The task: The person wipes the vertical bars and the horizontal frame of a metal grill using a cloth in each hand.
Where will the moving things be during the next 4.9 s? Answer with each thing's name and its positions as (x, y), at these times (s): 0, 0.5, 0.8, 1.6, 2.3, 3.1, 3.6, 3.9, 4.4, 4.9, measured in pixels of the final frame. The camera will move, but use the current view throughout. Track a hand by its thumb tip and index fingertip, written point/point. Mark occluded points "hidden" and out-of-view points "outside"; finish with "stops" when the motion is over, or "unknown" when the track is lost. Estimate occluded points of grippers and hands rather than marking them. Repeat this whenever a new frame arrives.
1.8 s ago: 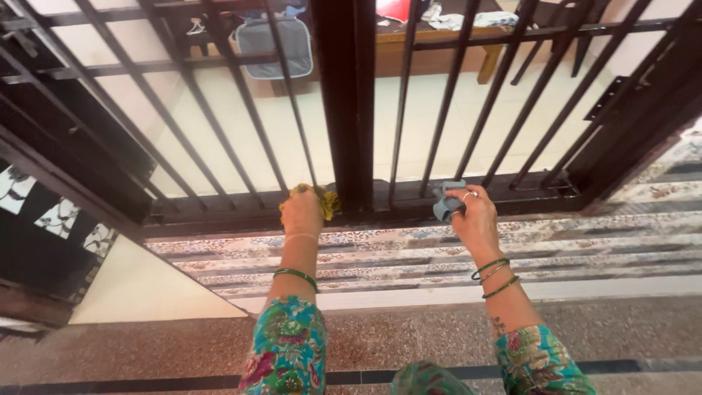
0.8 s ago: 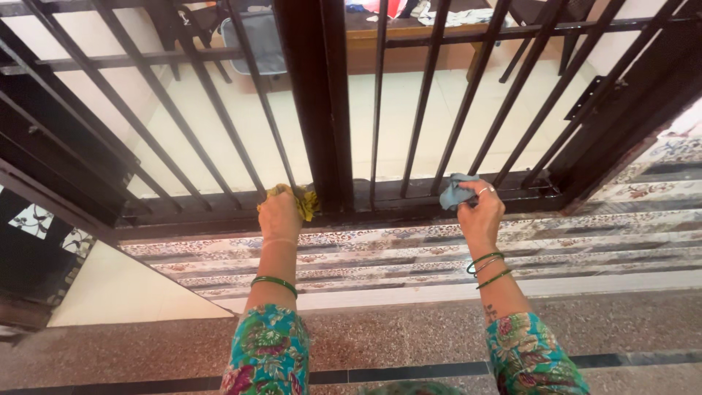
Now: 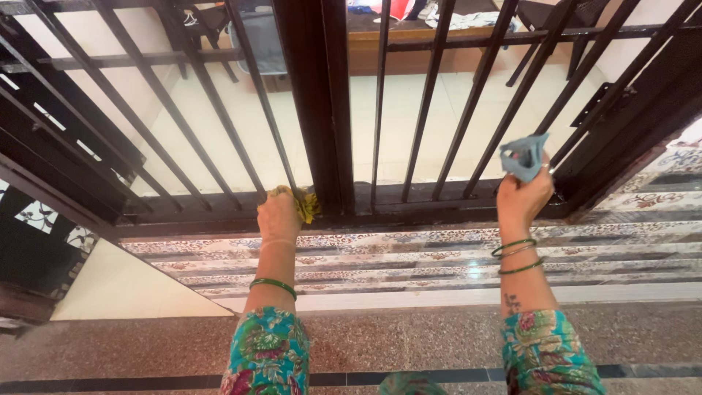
yellow cloth: (280, 196) (277, 194) (277, 196) (270, 194) (375, 194) (412, 194) (408, 196) stops
blue-grey cloth: (523, 156) (516, 182) (580, 130) (525, 180) (495, 188) (468, 183) (472, 200) (457, 201) (455, 203) (498, 193)
left hand: (294, 210)/(285, 197) (290, 206)/(284, 198) (290, 208)/(283, 199) (280, 204)/(280, 203) (385, 205)/(380, 188) (416, 211)/(418, 198) (413, 209)/(411, 200) (413, 208)/(412, 199) (413, 204)/(410, 193) (410, 208)/(407, 194)
right hand: (512, 167)/(528, 148) (518, 199)/(534, 174) (566, 141)/(594, 114) (524, 201)/(527, 181) (494, 212)/(491, 186) (464, 220)/(461, 186) (461, 230)/(461, 198) (440, 227)/(443, 191) (448, 226)/(442, 199) (491, 206)/(496, 177)

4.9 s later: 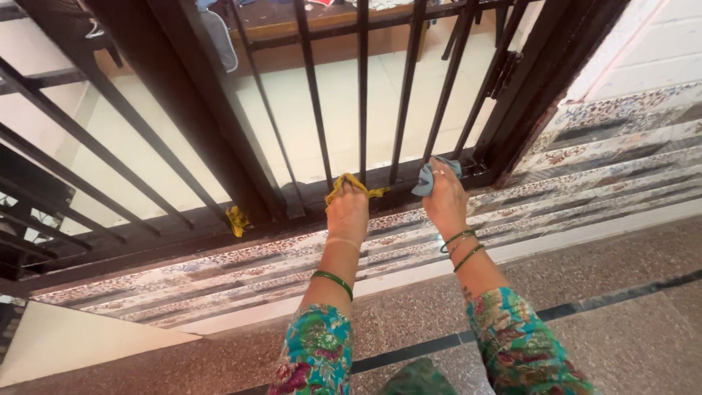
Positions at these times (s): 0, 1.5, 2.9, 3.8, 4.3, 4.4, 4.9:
blue-grey cloth: (434, 174) (524, 88) (480, 157) (458, 174) (438, 128) (436, 140) (427, 175)
right hand: (430, 188)/(431, 159) (511, 96)/(523, 79) (466, 156)/(468, 149) (449, 182)/(454, 169) (427, 138)/(444, 110) (424, 150)/(442, 126) (424, 182)/(430, 167)

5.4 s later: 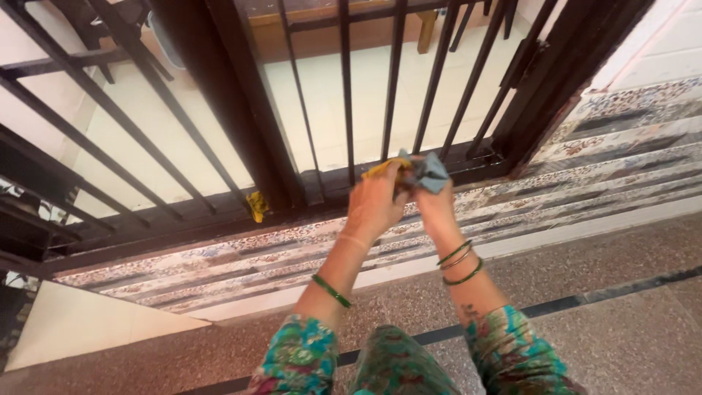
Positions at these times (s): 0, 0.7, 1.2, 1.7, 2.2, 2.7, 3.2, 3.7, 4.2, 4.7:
yellow cloth: (387, 168) (433, 144) (422, 147) (402, 127) (373, 187) (359, 133) (364, 154) (351, 184) (324, 142) (323, 160)
blue-grey cloth: (428, 172) (471, 145) (458, 148) (416, 158) (398, 178) (427, 123) (391, 183) (446, 130) (421, 170) (402, 137)
left hand: (407, 190)/(406, 167) (426, 150)/(424, 139) (403, 139)/(404, 130) (249, 149)/(260, 133) (376, 200)/(371, 166) (371, 143)/(352, 125) (372, 162)/(357, 155) (357, 194)/(350, 187) (334, 152)/(319, 139) (334, 168)/(323, 159)
right hand: (411, 180)/(408, 160) (449, 148)/(461, 126) (434, 148)/(444, 130) (409, 157)/(407, 139) (382, 184)/(382, 172) (418, 130)/(441, 97) (394, 191)/(398, 162) (435, 142)/(464, 102) (421, 176)/(426, 157) (394, 146)/(411, 108)

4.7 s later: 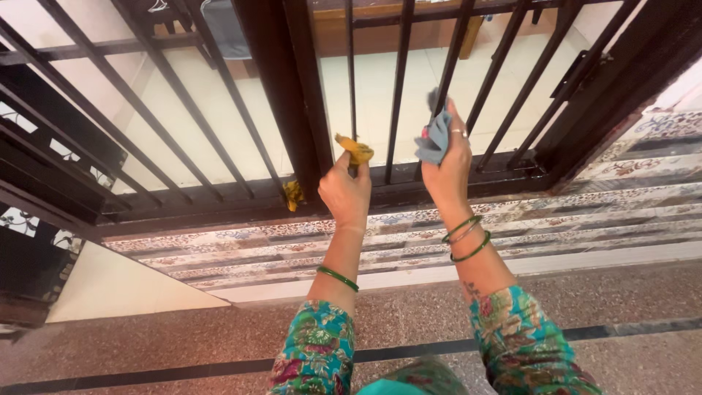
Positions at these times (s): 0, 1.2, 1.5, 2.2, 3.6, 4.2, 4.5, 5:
yellow cloth: (354, 150) (380, 170) (381, 173) (383, 151) (373, 158) (372, 162) stops
blue-grey cloth: (435, 134) (423, 176) (466, 136) (445, 171) (471, 163) (531, 103) (504, 142) (578, 127)
left hand: (365, 159)/(354, 150) (376, 182)/(379, 176) (375, 180)/(374, 170) (388, 162)/(384, 156) (375, 170)/(371, 168) (374, 172)/(369, 173) stops
right hand: (426, 142)/(448, 105) (415, 181)/(421, 160) (469, 149)/(492, 118) (446, 176)/(455, 155) (472, 165)/(470, 154) (531, 101)/(565, 80) (502, 152)/(526, 128) (573, 134)/(612, 121)

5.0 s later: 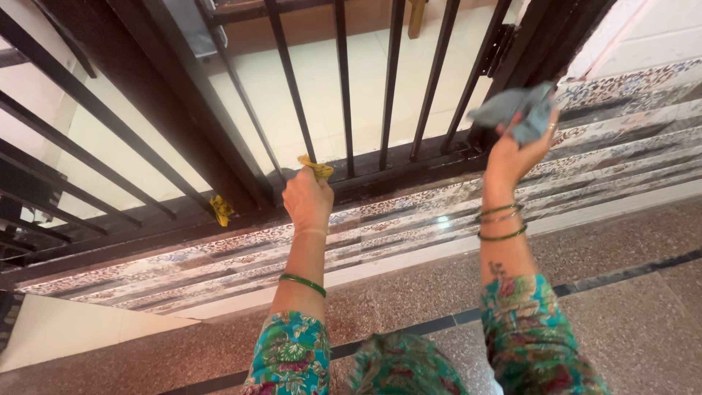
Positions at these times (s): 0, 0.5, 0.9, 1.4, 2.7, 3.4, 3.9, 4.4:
blue-grey cloth: (519, 111) (489, 117) (476, 148) (447, 153) (452, 159) (417, 158) (416, 155) (373, 159)
right hand: (515, 119)/(550, 102) (480, 123)/(504, 102) (469, 152)/(474, 140) (448, 150)/(449, 132) (440, 168)/(460, 141) (410, 167)/(423, 143) (395, 166)/(417, 134) (378, 162)/(393, 140)

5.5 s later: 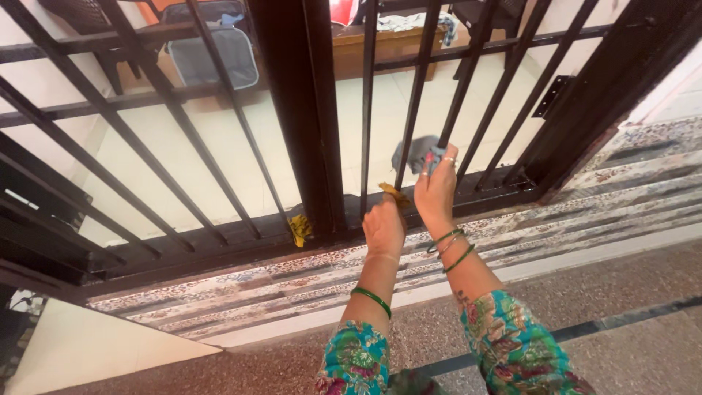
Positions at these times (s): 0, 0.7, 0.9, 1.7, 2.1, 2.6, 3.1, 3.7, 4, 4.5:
yellow cloth: (394, 194) (368, 166) (367, 155) (372, 188) (374, 211) (301, 158) (311, 170) (320, 200) (325, 209) (274, 153)
blue-grey cloth: (419, 155) (438, 193) (432, 196) (395, 174) (411, 194) (408, 186) (412, 188) (413, 177) (415, 183) (420, 205)
left hand: (392, 210)/(390, 203) (375, 173)/(371, 167) (376, 168)/(368, 158) (376, 200)/(370, 196) (373, 224)/(373, 218) (309, 169)/(279, 150) (316, 180)/(295, 163) (325, 208)/(307, 190) (323, 218)/(312, 206) (285, 165)/(259, 144)
right hand: (428, 162)/(443, 141) (425, 223)/(438, 194) (419, 217)/(432, 193) (402, 185)/(406, 172) (400, 215)/(402, 195) (401, 216)/(397, 198) (402, 217)/(397, 197) (406, 208)/(400, 186) (411, 215)/(403, 191) (409, 234)/(405, 209)

